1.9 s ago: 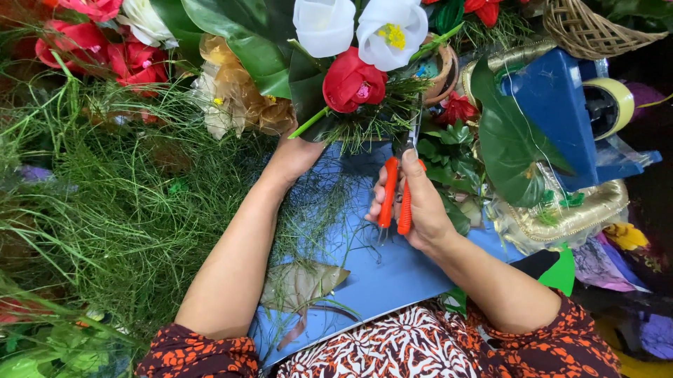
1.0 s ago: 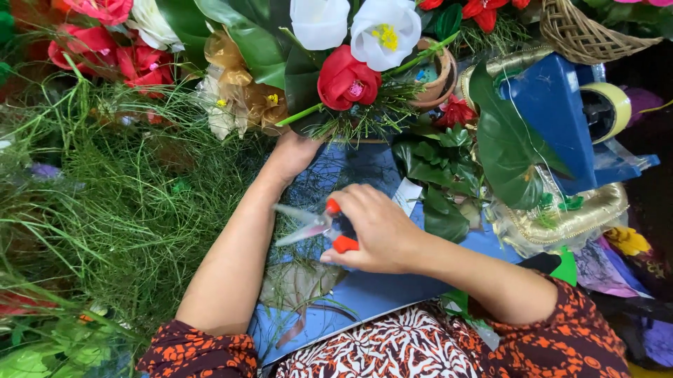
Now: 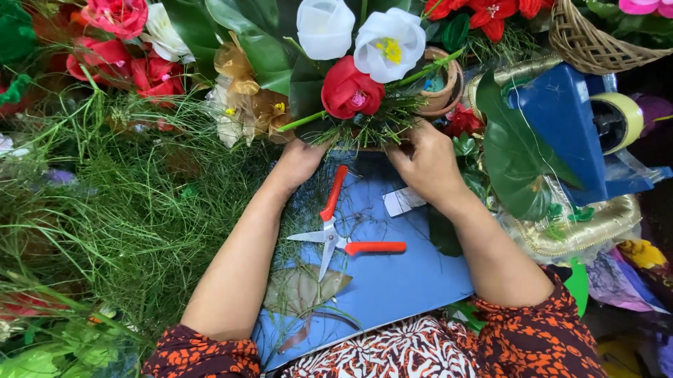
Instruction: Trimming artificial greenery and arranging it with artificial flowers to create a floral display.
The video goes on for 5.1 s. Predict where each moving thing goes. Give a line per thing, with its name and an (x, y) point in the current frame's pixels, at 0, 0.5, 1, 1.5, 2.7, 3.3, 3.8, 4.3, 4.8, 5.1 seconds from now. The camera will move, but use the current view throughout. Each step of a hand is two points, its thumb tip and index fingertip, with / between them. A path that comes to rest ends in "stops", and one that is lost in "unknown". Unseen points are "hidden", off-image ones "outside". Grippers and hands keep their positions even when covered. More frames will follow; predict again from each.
left hand: (338, 136)/(337, 123) (326, 141)/(328, 135) (321, 137)/(326, 142) (326, 142)/(327, 135) (320, 143)/(323, 131) (327, 137)/(313, 155) (327, 140)/(316, 151) (323, 141)/(325, 148) stops
right hand: (388, 147)/(398, 148) (365, 145)/(384, 114) (373, 137)/(390, 125) (377, 135)/(396, 112) (412, 119)/(438, 91) (416, 121)/(441, 93) (423, 113)/(450, 110) (418, 120)/(443, 92) (418, 121)/(444, 110) (429, 95)/(449, 103)

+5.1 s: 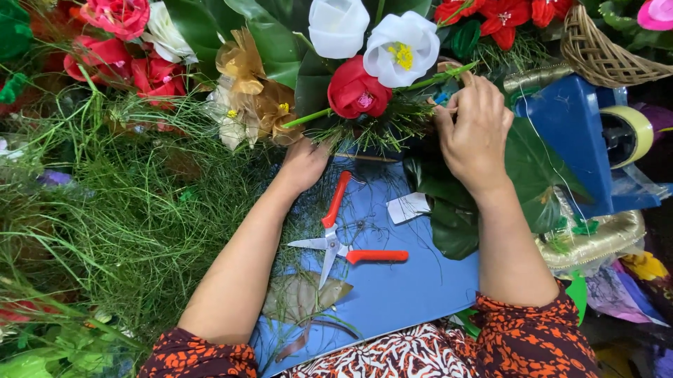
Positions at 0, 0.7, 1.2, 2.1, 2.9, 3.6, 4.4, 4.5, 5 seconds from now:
left hand: (326, 148)/(326, 147) (330, 135)/(312, 157) (323, 146)/(323, 152) (325, 150)/(325, 147) (325, 145)/(322, 157) (333, 148)/(327, 158) (331, 139)/(290, 117) (328, 140)/(292, 122) (343, 149)/(307, 140)
right hand: (435, 104)/(455, 113) (412, 122)/(455, 91) (399, 148)/(407, 133) (387, 140)/(399, 129) (388, 137)/(397, 134) (383, 136)/(398, 136) (381, 135)/(397, 132) stops

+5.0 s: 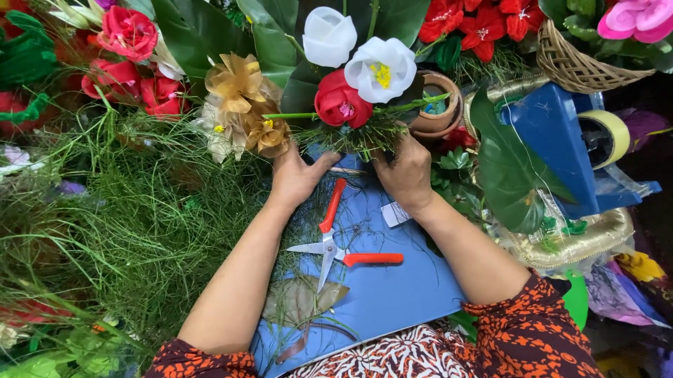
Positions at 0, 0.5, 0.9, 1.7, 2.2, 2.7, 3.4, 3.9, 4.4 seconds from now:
left hand: (338, 154)/(305, 147) (345, 153)/(311, 148) (337, 157)/(319, 136) (326, 162)/(314, 148) (327, 160)/(311, 174) (325, 148)/(311, 168) (325, 155)/(318, 142) (326, 160)/(312, 155) (320, 147)/(315, 150)
right hand: (371, 140)/(384, 135) (379, 148)/(390, 134) (374, 146)/(384, 137) (370, 148)/(384, 132) (373, 142)/(384, 136) (369, 146)/(381, 142) (378, 145)/(385, 146) (377, 145)/(386, 149) (378, 138)/(384, 143)

